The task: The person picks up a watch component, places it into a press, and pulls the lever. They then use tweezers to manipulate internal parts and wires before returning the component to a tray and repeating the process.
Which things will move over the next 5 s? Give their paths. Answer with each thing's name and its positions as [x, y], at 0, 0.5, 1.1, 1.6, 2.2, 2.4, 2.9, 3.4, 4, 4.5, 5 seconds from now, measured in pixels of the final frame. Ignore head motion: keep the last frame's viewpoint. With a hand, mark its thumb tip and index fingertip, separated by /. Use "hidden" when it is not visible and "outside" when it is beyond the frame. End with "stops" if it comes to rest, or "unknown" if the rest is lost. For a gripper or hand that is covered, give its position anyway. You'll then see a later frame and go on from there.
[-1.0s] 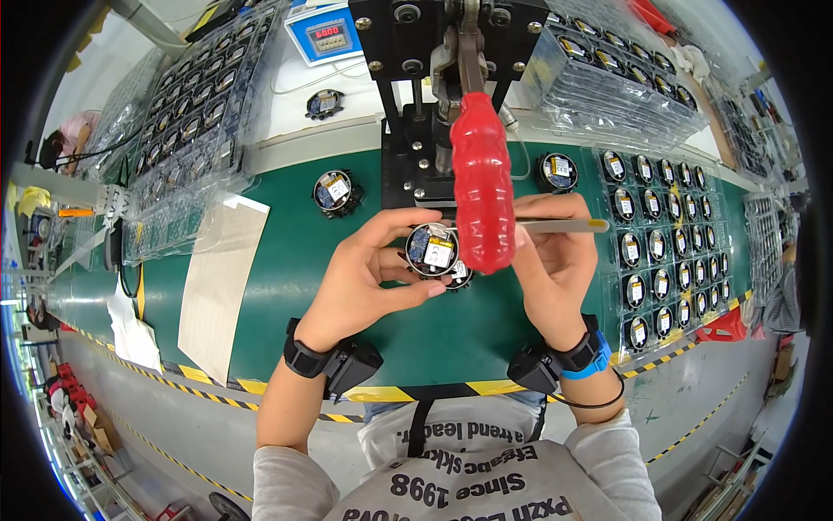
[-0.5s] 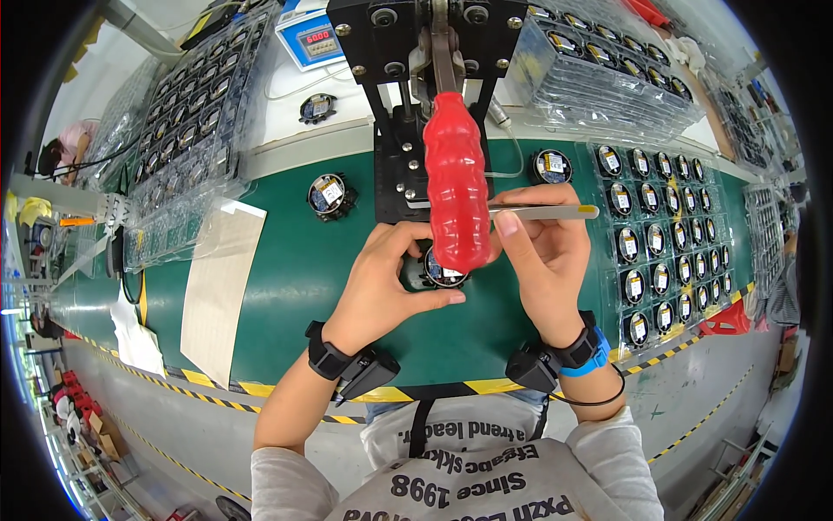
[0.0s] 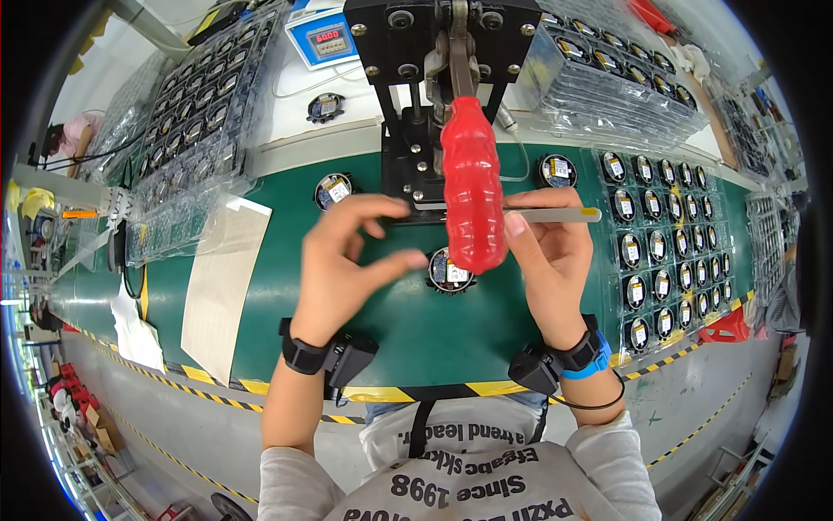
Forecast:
round black watch component: [333, 190] [332, 192] [393, 239] [412, 258] [415, 253] [428, 250] [432, 250] [436, 254] [434, 259] [417, 278] [417, 288]
metal tweezers: [527, 215] [518, 221] [491, 250] [463, 274] [477, 255] [482, 243] [481, 247] [482, 251] [484, 252] [484, 243] [493, 257]
left hand: [420, 271]/[397, 210] [345, 213]/[315, 177] [405, 242]/[395, 197] [419, 266]/[410, 220] [425, 262]/[418, 217] [424, 268]/[430, 214] [427, 274]/[439, 215] [433, 282]/[440, 217] [436, 277]/[442, 223] [425, 268]/[438, 225] [435, 291]/[447, 244]
right hand: [505, 222]/[517, 201] [497, 228]/[500, 215] [489, 253]/[502, 238] [447, 285]/[471, 274] [476, 252]/[476, 246] [488, 235]/[482, 232] [491, 235]/[485, 232] [487, 232]/[502, 240] [485, 233]/[509, 242] [486, 253]/[487, 224] [475, 271]/[472, 249]

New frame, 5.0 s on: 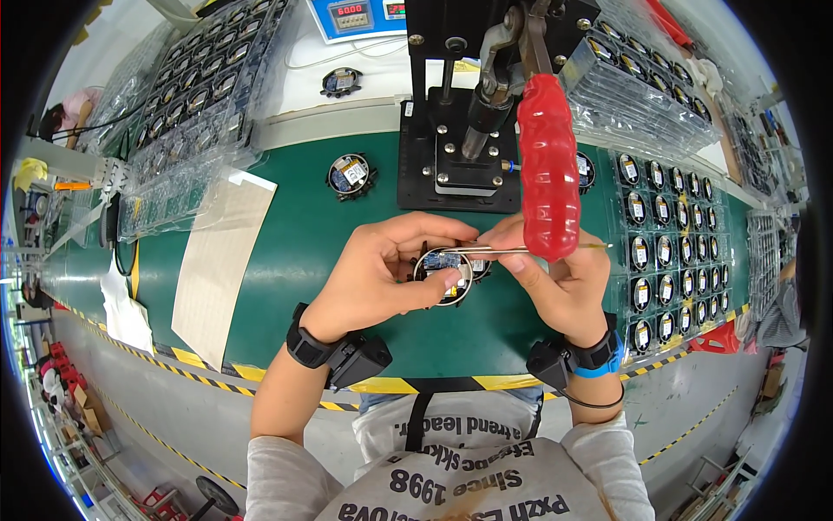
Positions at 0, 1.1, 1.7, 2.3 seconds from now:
round black watch component: [442, 276] [445, 268] [443, 263] [440, 248]
metal tweezers: [518, 249] [523, 271] [513, 280] [534, 238]
left hand: [453, 280]/[468, 232] [457, 275]/[469, 225] [454, 270]/[465, 223] [450, 254]/[456, 211]
right hand: [498, 262]/[498, 239] [485, 266]/[494, 250] [479, 273]/[490, 259] [536, 230]/[537, 221]

